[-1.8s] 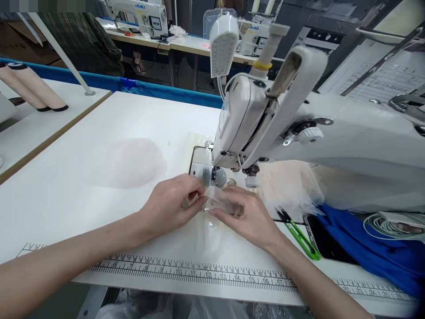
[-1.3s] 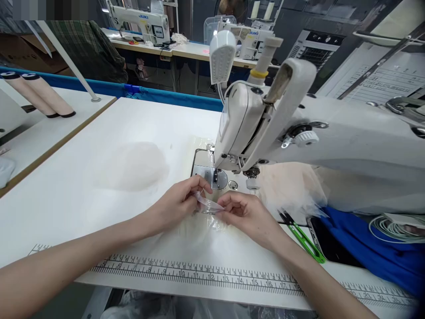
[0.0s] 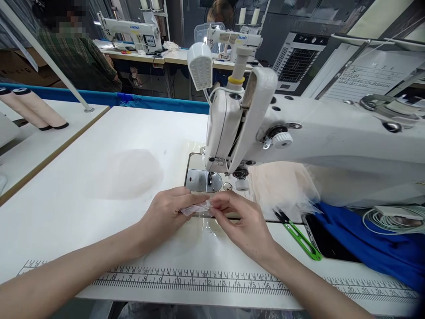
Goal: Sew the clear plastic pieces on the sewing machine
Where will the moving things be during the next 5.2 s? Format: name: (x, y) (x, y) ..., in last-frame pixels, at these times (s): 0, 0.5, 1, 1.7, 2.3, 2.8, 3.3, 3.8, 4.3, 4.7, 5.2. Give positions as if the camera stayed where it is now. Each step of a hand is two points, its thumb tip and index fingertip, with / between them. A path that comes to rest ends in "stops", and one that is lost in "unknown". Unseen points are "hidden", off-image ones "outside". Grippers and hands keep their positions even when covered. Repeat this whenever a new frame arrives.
sheer translucent piece: (198, 209) (198, 211) (198, 211) (201, 215) (198, 226) (199, 220) (198, 204) (200, 204) (201, 202) (201, 201) (199, 199)
left hand: (195, 201)/(210, 198) (194, 202)/(210, 197) (194, 203)/(206, 199) (200, 207)/(204, 209) (202, 216)/(208, 212) (203, 217)/(200, 221) (198, 215)/(212, 206) (203, 205)/(213, 195) (206, 201)/(214, 190) (205, 203)/(213, 192) (205, 206)/(211, 197)
right hand: (215, 208)/(210, 204) (215, 208)/(211, 206) (218, 210)/(208, 209) (218, 211)/(210, 212) (221, 227)/(214, 229) (215, 211)/(210, 217) (214, 194)/(213, 200) (224, 201)/(213, 194) (225, 200)/(214, 192) (222, 200)/(212, 192) (220, 202)/(212, 194)

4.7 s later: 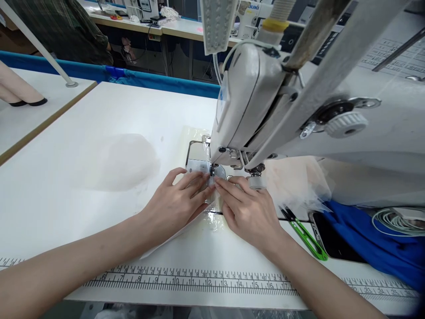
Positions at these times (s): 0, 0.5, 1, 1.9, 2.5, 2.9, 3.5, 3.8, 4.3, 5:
sheer translucent piece: (203, 196) (201, 193) (203, 192) (205, 190) (204, 190) (202, 190) (205, 194) (208, 193) (210, 183) (209, 185)
left hand: (206, 198)/(216, 186) (207, 202)/(213, 191) (207, 203)/(216, 190) (208, 199)/(218, 185) (208, 198)/(217, 183) (208, 197)/(217, 184) (199, 221)/(201, 208) (189, 189)/(201, 196) (213, 184)/(199, 196) (205, 204)/(216, 195)
right hand: (226, 196)/(215, 186) (224, 197)/(214, 189) (228, 192)/(217, 185) (231, 191)/(221, 183) (231, 190)/(221, 181) (231, 190)/(221, 181) (225, 193)/(214, 194) (227, 190)/(218, 190) (227, 184)/(221, 185) (226, 197)/(217, 198)

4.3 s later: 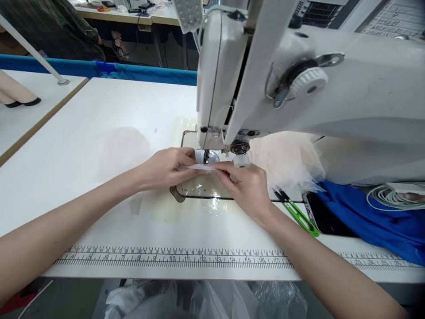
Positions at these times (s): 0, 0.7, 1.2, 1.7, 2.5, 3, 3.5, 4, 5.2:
left hand: (204, 169)/(192, 182) (198, 189)/(209, 180) (197, 176)/(209, 167) (195, 183)/(206, 175) (196, 175)/(207, 169) (198, 177)/(207, 168) (192, 173)/(191, 172) (184, 167)/(201, 166) (196, 183)/(206, 171)
right hand: (218, 168)/(213, 171) (218, 182)/(210, 183) (219, 172)/(211, 171) (211, 180)/(210, 173) (211, 175)/(211, 164) (211, 174)/(211, 162) (225, 175)/(210, 174) (208, 187)/(202, 187) (210, 177)/(212, 164)

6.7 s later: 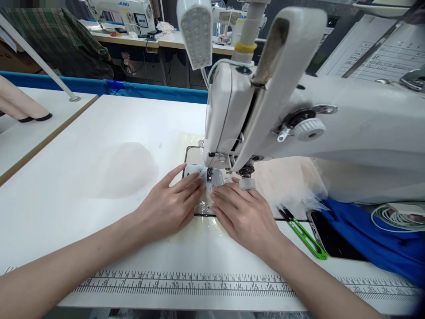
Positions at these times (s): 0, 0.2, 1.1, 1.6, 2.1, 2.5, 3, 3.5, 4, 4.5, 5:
sheer translucent piece: (208, 186) (208, 186) (208, 184) (207, 180) (208, 178) (212, 207) (204, 212) (216, 251) (191, 298) (87, 231) (116, 172)
left hand: (197, 201)/(207, 189) (197, 201)/(207, 190) (197, 197)/(209, 187) (197, 188)/(207, 178) (197, 184)/(205, 175) (201, 204)/(202, 204) (197, 187)/(185, 206) outside/(220, 314) outside/(194, 275) (59, 187)/(85, 194) (118, 142)/(123, 144)
right hand: (215, 204)/(211, 198) (214, 205)/(211, 198) (213, 202)/(210, 194) (213, 195)/(212, 183) (217, 192)/(216, 178) (219, 216)/(217, 199) (221, 213)/(220, 224) (217, 236)/(200, 237) outside (113, 247)/(110, 217) (132, 176)/(141, 148)

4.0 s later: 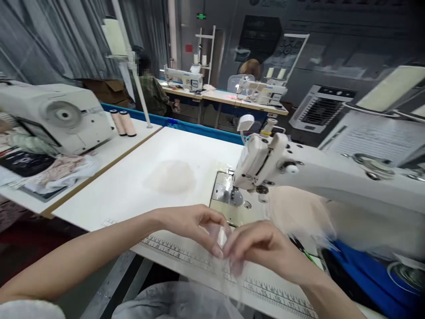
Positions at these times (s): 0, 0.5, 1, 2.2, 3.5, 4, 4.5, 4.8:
sheer translucent piece: (224, 253) (171, 200) (172, 176) (178, 175) stops
left hand: (220, 255)/(228, 239) (162, 174)/(166, 182) (177, 157)/(177, 160) (175, 159)/(176, 159) (172, 158)/(174, 158) unknown
right hand: (235, 249)/(228, 259) (188, 209)/(183, 196) (184, 180)/(190, 165) (196, 167)/(196, 171) (206, 194)/(200, 192) (223, 216)/(215, 216) (322, 223)/(310, 200) (310, 205)/(301, 203)

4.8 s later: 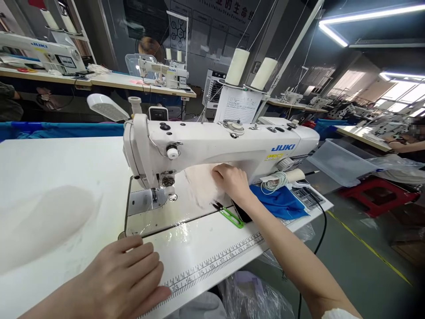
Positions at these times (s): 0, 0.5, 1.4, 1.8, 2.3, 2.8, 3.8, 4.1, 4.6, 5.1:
sheer translucent piece: (205, 183) (210, 181) (252, 205) (221, 214) (186, 253) (146, 271) (146, 223) (145, 224) (146, 225) (139, 234)
left hand: (166, 279)/(161, 282) (213, 206)/(220, 193) (229, 202)/(231, 188) (198, 202)/(199, 219) (190, 258)/(181, 246) (158, 235)/(146, 259) (144, 221)/(147, 223) (144, 222)/(149, 224) (144, 223)/(147, 228) (144, 223)/(146, 216)
right hand: (218, 171)/(214, 172) (231, 188)/(224, 189) (255, 175)/(261, 187) (235, 182)/(239, 189) (187, 247)/(189, 251) (178, 275)/(183, 268) (156, 218)/(153, 214) (156, 218)/(153, 215) (157, 222)/(151, 221) (159, 227)/(146, 233)

